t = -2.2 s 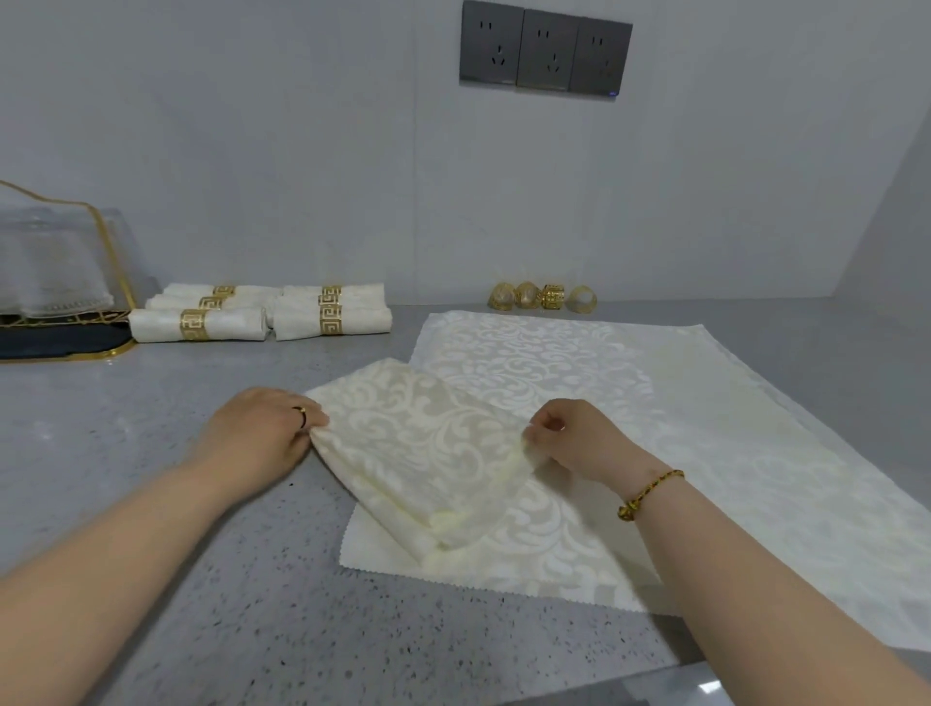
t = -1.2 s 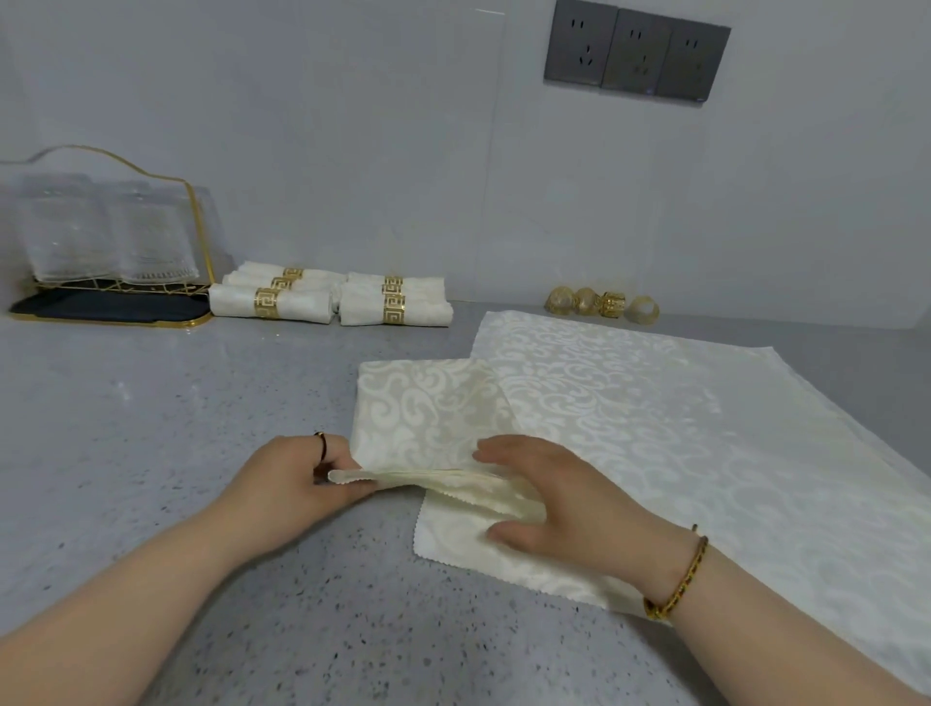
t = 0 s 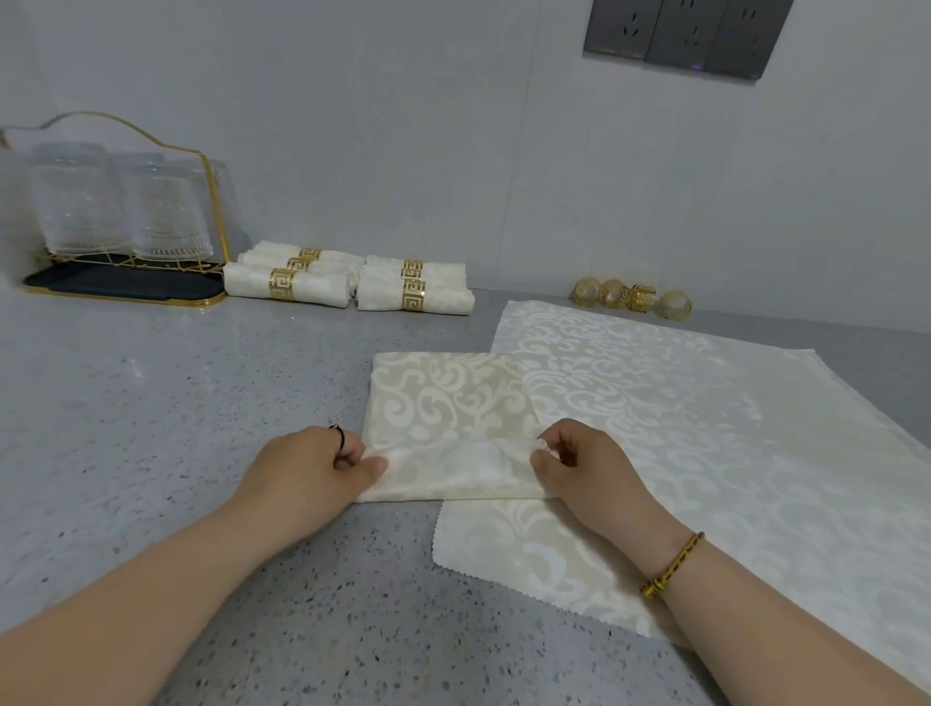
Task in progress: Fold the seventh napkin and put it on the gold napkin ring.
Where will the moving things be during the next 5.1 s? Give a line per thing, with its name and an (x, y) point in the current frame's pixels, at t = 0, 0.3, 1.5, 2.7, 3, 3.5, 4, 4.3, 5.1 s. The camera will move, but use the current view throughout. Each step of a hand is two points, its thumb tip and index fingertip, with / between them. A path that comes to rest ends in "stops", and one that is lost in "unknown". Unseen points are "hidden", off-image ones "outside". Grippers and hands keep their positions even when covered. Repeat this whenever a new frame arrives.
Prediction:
cream patterned cloth napkin: (451, 426) (452, 429) (458, 420) (447, 428) (460, 448) (463, 440) (464, 432) (464, 432) (459, 447)
left hand: (385, 445)/(353, 480) (393, 450)/(360, 468) (406, 443)/(404, 469) (363, 454)/(402, 410) (378, 464)/(401, 443) (422, 426)/(408, 396) (416, 481)/(412, 395) (402, 476)/(424, 412) (389, 412)/(378, 437)
right hand: (531, 446)/(536, 459) (532, 450)/(532, 453) (544, 457)/(533, 467) (525, 468)/(504, 430) (533, 464)/(521, 454) (535, 420)/(542, 423) (537, 428)/(535, 432) (537, 477)/(523, 427) (539, 415)/(530, 416)

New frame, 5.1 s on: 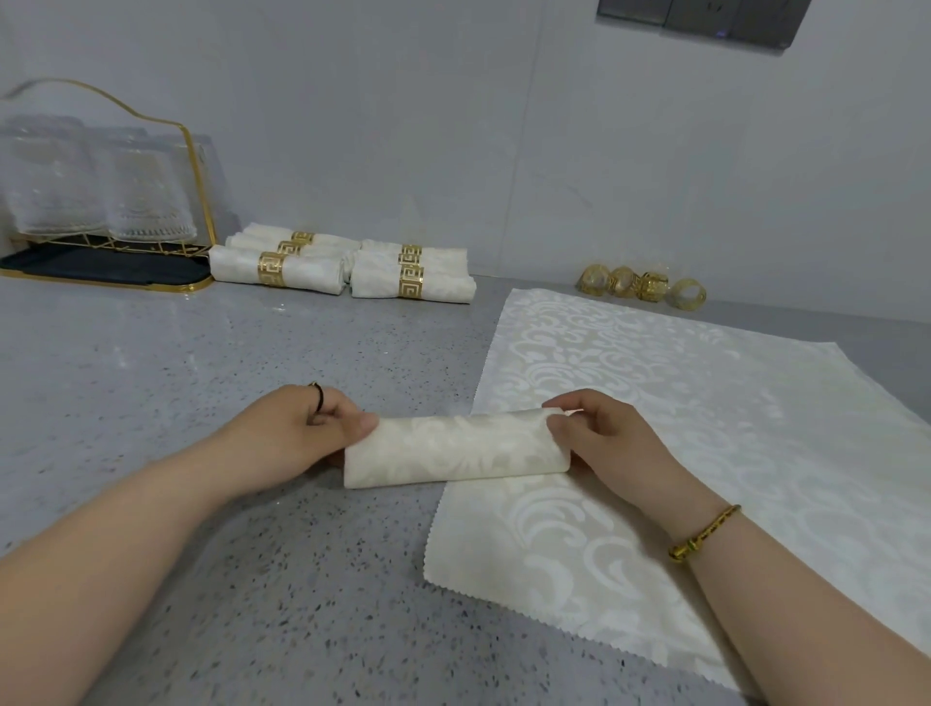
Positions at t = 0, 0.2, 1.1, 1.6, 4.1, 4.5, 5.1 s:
gold napkin ring: (594, 280) (594, 280) (594, 280) (594, 280) hidden hidden (548, 293)
left hand: (381, 409)/(368, 436) (437, 434)/(431, 378) (446, 463)/(455, 441) (455, 498)/(458, 454) unknown
right hand: (545, 413)/(535, 414) (537, 406)/(547, 405) (545, 429)/(521, 426) (532, 432)/(532, 431) unknown

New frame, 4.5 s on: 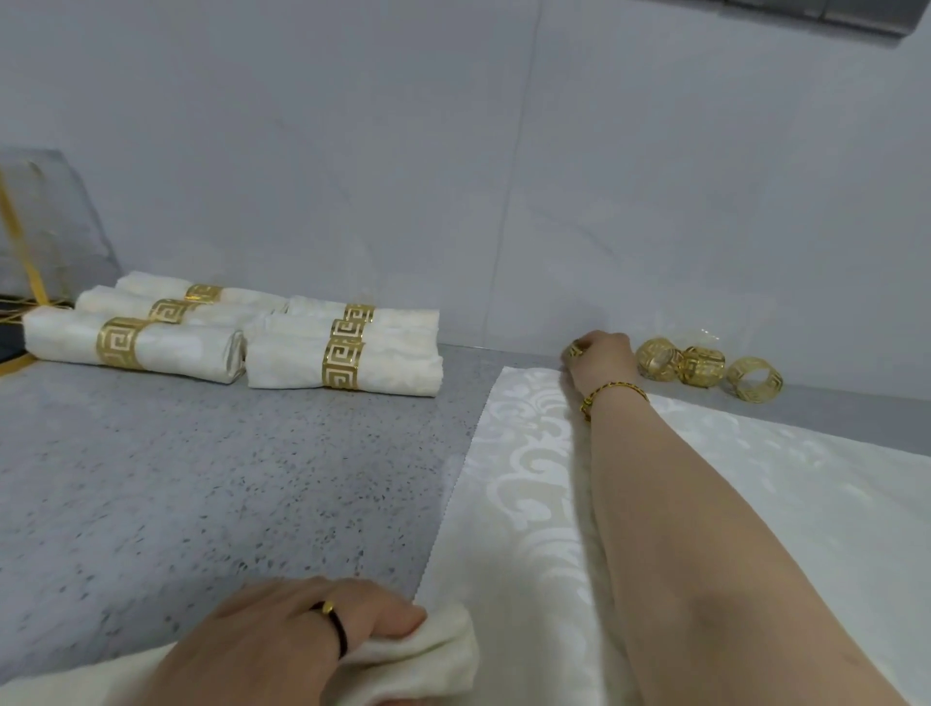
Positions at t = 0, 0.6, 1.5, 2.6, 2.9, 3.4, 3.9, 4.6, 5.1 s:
gold napkin ring: hidden (558, 394) (594, 656) outside (481, 695) outside outside outside outside

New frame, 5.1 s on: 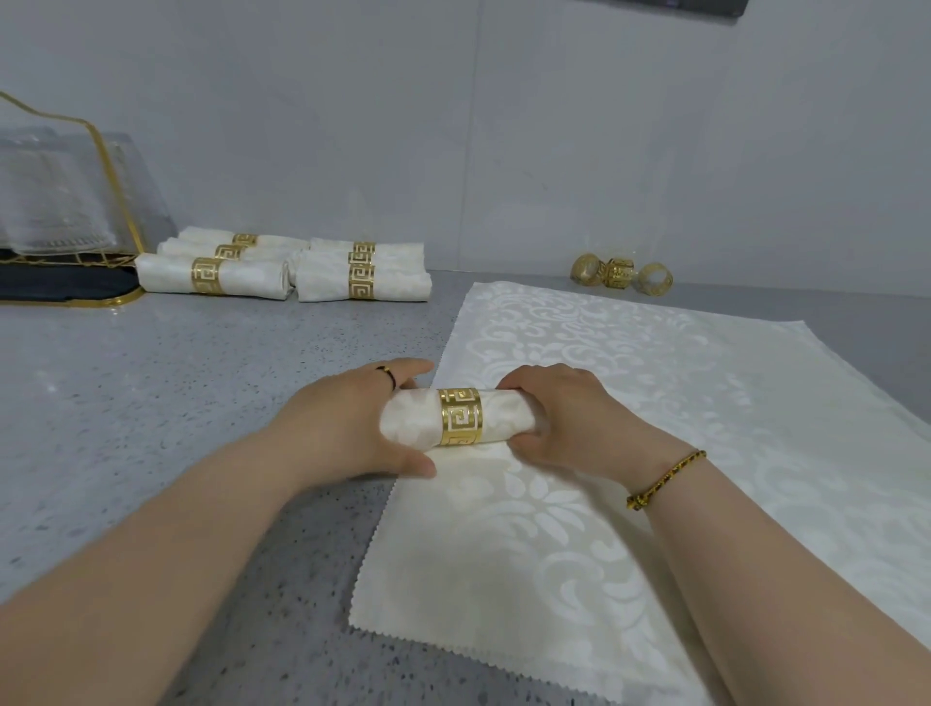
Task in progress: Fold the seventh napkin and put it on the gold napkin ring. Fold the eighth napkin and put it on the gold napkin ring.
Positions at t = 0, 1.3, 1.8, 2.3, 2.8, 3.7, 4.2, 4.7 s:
cream patterned cloth napkin: (433, 418) (468, 418) (441, 423) (293, 345) (174, 290) (188, 287) stops
gold napkin ring: (461, 416) (469, 417) (468, 421) (307, 347) (184, 293) (169, 286) (181, 291) (181, 291)
left hand: (450, 462)/(447, 345) (395, 449)/(394, 380) (396, 443)/(390, 376) (118, 387)/(121, 371) (113, 370)/(131, 347) (117, 373)/(134, 351) (161, 403)/(182, 394) (439, 622)/(466, 537)
right hand: (505, 426)/(484, 383) (533, 452)/(522, 372) (467, 429)/(456, 372) (304, 360)/(317, 325) (191, 303)/(210, 272) (212, 308)/(224, 257) (415, 480)/(421, 465) (472, 492)/(471, 498)

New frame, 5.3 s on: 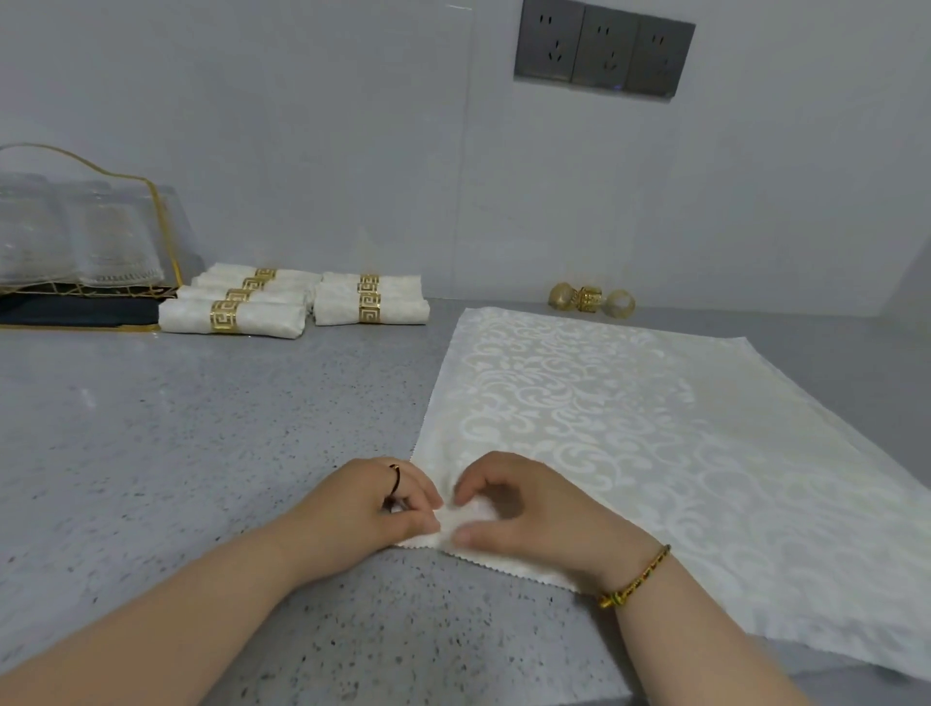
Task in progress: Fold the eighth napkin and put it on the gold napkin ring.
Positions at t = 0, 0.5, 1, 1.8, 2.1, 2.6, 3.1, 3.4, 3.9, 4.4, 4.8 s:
cream patterned cloth napkin: (647, 429) (645, 430) (641, 431) (602, 435) (523, 504) (486, 453) (467, 439) (470, 447) (462, 421) (478, 439) (472, 432)
left hand: (444, 516)/(450, 545) (453, 561)/(460, 506) (424, 491)/(431, 498) (335, 399)/(351, 425) (215, 444)/(237, 471) (244, 416)/(250, 431) (270, 371)/(273, 368) (362, 432)/(421, 395) (397, 497)/(439, 430) (365, 447)/(348, 397) (325, 546)/(403, 464)
right hand: (441, 530)/(448, 503) (457, 508)/(459, 526) (465, 503)/(471, 523) (712, 508)/(733, 538) (754, 547)/(821, 577) (702, 432)/(704, 457) (659, 409)/(661, 425) (655, 407)/(654, 416) (464, 480)/(467, 433) (636, 449)/(645, 422) (537, 506)/(521, 461)

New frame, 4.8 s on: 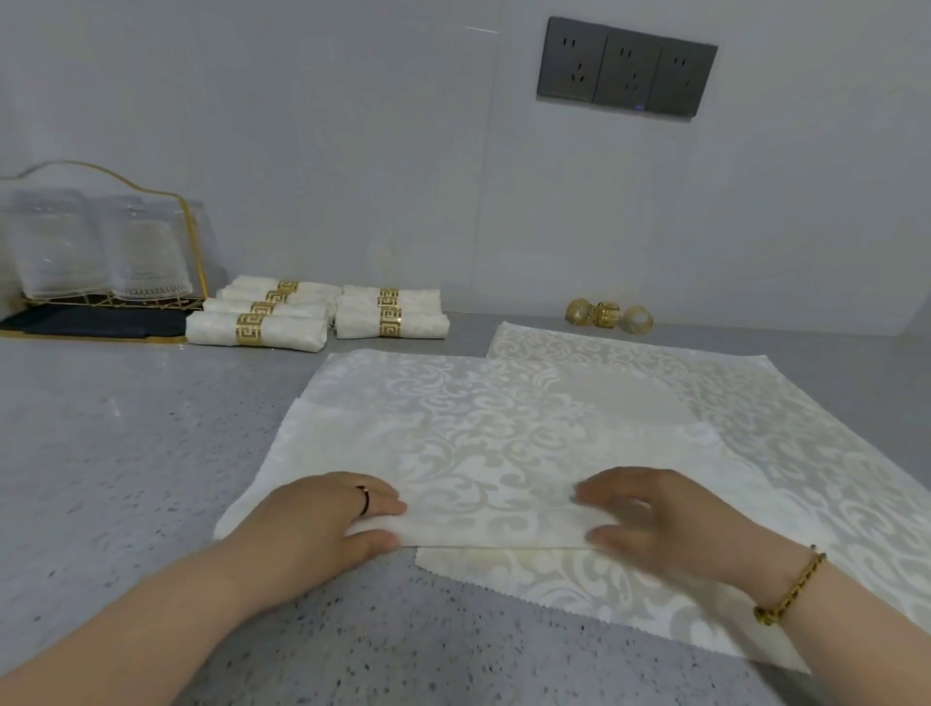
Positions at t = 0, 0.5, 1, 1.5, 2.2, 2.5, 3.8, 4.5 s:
cream patterned cloth napkin: (502, 454) (509, 468) (503, 463) (487, 462) (469, 460) (484, 445) (508, 485) (492, 487)
left hand: (367, 573)/(430, 483) (380, 591)/(412, 506) (436, 528)/(440, 445) (452, 471)/(447, 424) (460, 472)/(455, 413) (453, 459)/(449, 378) (345, 493)/(387, 457) (469, 483)/(474, 437)
right hand: (569, 531)/(549, 483) (602, 568)/(609, 595) (571, 424)/(561, 413) (556, 427)/(564, 440) (520, 361)/(509, 354) (518, 338)/(516, 334) (756, 480)/(771, 466) (698, 429)/(700, 442)

